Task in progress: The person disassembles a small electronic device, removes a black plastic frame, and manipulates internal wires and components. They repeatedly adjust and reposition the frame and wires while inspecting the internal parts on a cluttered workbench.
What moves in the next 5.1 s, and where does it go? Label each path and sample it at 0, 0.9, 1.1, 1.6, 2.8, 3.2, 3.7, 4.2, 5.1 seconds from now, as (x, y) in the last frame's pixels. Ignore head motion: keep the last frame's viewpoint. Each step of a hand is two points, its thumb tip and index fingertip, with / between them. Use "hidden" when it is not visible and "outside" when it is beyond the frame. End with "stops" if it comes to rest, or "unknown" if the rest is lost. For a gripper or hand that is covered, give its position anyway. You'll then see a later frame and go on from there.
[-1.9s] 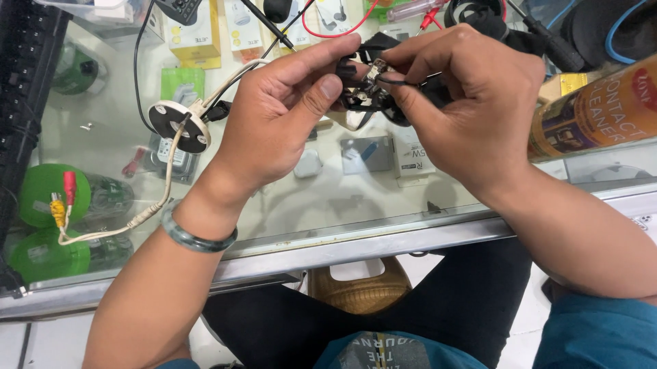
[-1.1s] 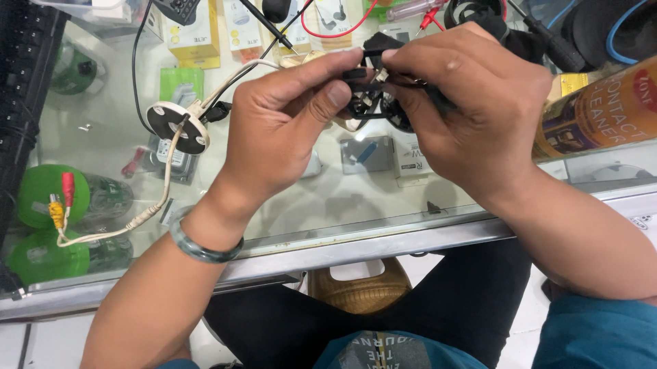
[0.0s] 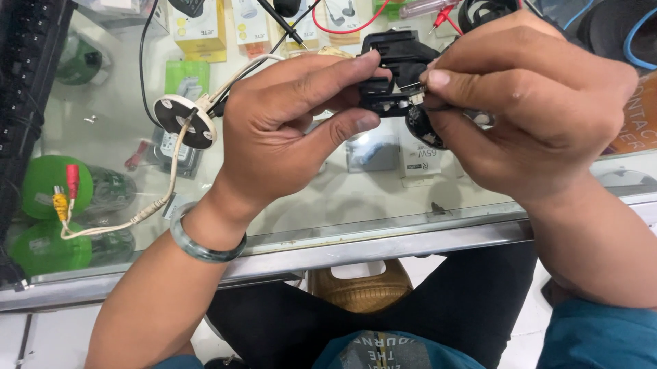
black plastic frame: (390, 76) (402, 92) (402, 93) (391, 84) (399, 104) (397, 106) (392, 104) (392, 96) (379, 96)
small circuit board with wired LED ring: (418, 100) (419, 95) (420, 97) (408, 90) (395, 115) (395, 118) (389, 114) (396, 104) (383, 106)
left hand: (376, 118)/(370, 63) (395, 142)/(384, 97) (394, 140)/(386, 97) (380, 125)/(373, 86) (375, 131)/(370, 80) (374, 132)/(373, 80) (373, 127)/(371, 73) (377, 138)/(368, 66) (383, 134)/(382, 57)
right hand: (428, 70)/(439, 88) (424, 76)/(433, 71) (425, 71)/(429, 73) (414, 104)/(417, 62) (408, 113)/(409, 116) (408, 117)/(406, 126) (411, 110)/(394, 119) (416, 92)/(408, 98) (393, 94)/(393, 102)

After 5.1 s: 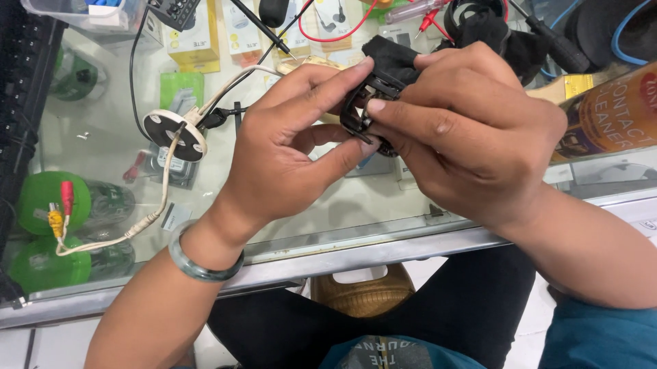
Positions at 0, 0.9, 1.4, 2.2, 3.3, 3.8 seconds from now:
black plastic frame: (365, 105) (341, 88) (345, 95) (358, 103) (354, 90) (355, 93)
small circuit board with wired LED ring: (368, 115) (354, 108) (356, 119) (361, 121) (355, 108) (353, 116)
left hand: (371, 141)/(365, 67) (346, 119)/(344, 45) (346, 138)/(352, 56) (348, 132)/(357, 65) (329, 103)/(341, 63) (330, 107)/(340, 64)
right hand: (377, 103)/(378, 111) (392, 95)/(387, 71) (395, 118)/(390, 87) (392, 120)/(397, 88) (381, 96)/(374, 68) (376, 99)/(372, 74)

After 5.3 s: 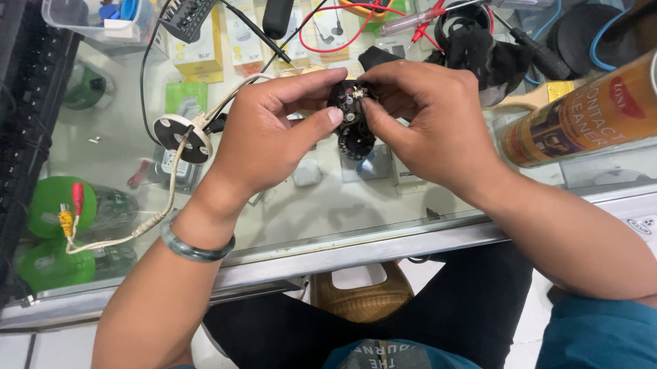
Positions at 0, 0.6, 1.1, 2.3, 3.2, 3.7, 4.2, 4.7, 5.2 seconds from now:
black plastic frame: (351, 98) (341, 76) (352, 96) (296, 60) (335, 97) (331, 177) (329, 159) (323, 130) (318, 81)
small circuit board with wired LED ring: (354, 113) (346, 93) (359, 105) (395, 93) (391, 157) (382, 143) (365, 126) (378, 104) (384, 98)
left hand: (338, 115)/(344, 74) (323, 99)/(331, 53) (348, 113)/(340, 58) (294, 78)/(291, 23) (312, 97)/(331, 56) (332, 168)/(347, 163) (327, 149)/(344, 147) (330, 123)/(349, 118) (305, 82)/(316, 46)
right hand: (364, 100)/(360, 84) (376, 85)/(377, 74) (363, 93)/(365, 95) (404, 93)/(402, 56) (363, 97)/(351, 56) (401, 155)/(378, 107) (380, 123)/(388, 120) (380, 77)/(385, 86) (387, 74)/(381, 77)

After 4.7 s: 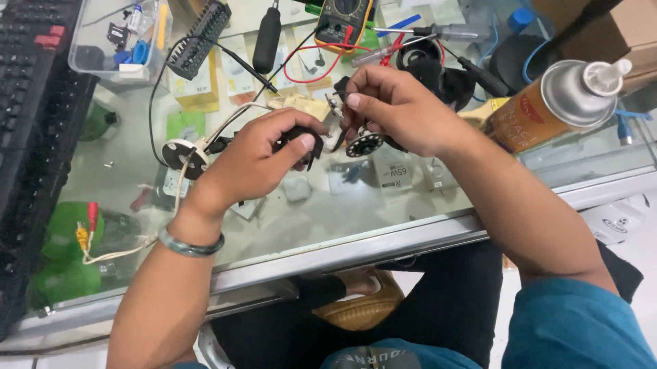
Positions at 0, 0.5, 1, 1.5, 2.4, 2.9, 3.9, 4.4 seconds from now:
black plastic frame: (304, 144) (298, 99) (293, 95) (316, 107) (329, 115) (314, 143) (314, 145) (318, 139)
small circuit board with wired LED ring: (349, 121) (353, 115) (367, 159) (381, 186) stops
left hand: (309, 137)/(325, 133) (287, 106)/(296, 77) (287, 101)/(292, 83) (303, 118)/(293, 117) (333, 158)/(319, 85) (325, 172)/(311, 115) (334, 172)/(317, 120) (342, 187)/(313, 105)
right hand: (349, 99)/(353, 107) (353, 97)/(349, 99) (378, 146)/(379, 154) (321, 175)/(319, 89) (325, 165)/(330, 93) (336, 181)/(324, 111) (343, 175)/(310, 113) (343, 189)/(311, 124)

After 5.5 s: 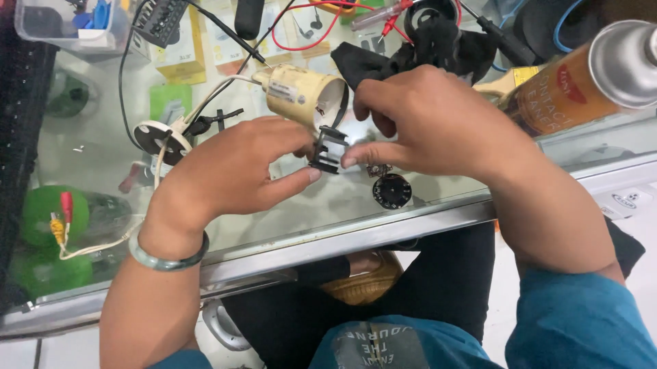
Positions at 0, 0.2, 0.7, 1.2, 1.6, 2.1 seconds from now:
black plastic frame: (328, 150) (319, 156) (302, 171) (302, 171) (302, 171) hidden
small circuit board with wired LED ring: (384, 177) (384, 177) (354, 147) (330, 129) (331, 131) (333, 134)
left hand: (314, 174)/(303, 165) (306, 164)/(279, 176) (316, 136)/(310, 118) (337, 146)/(333, 101) (346, 152)/(331, 103) (332, 146)/(337, 109)
right hand: (348, 166)/(366, 118) (386, 182)/(419, 155) (368, 144)/(363, 144) (343, 118)/(350, 117) (342, 112)/(346, 117) (346, 112)/(338, 118)

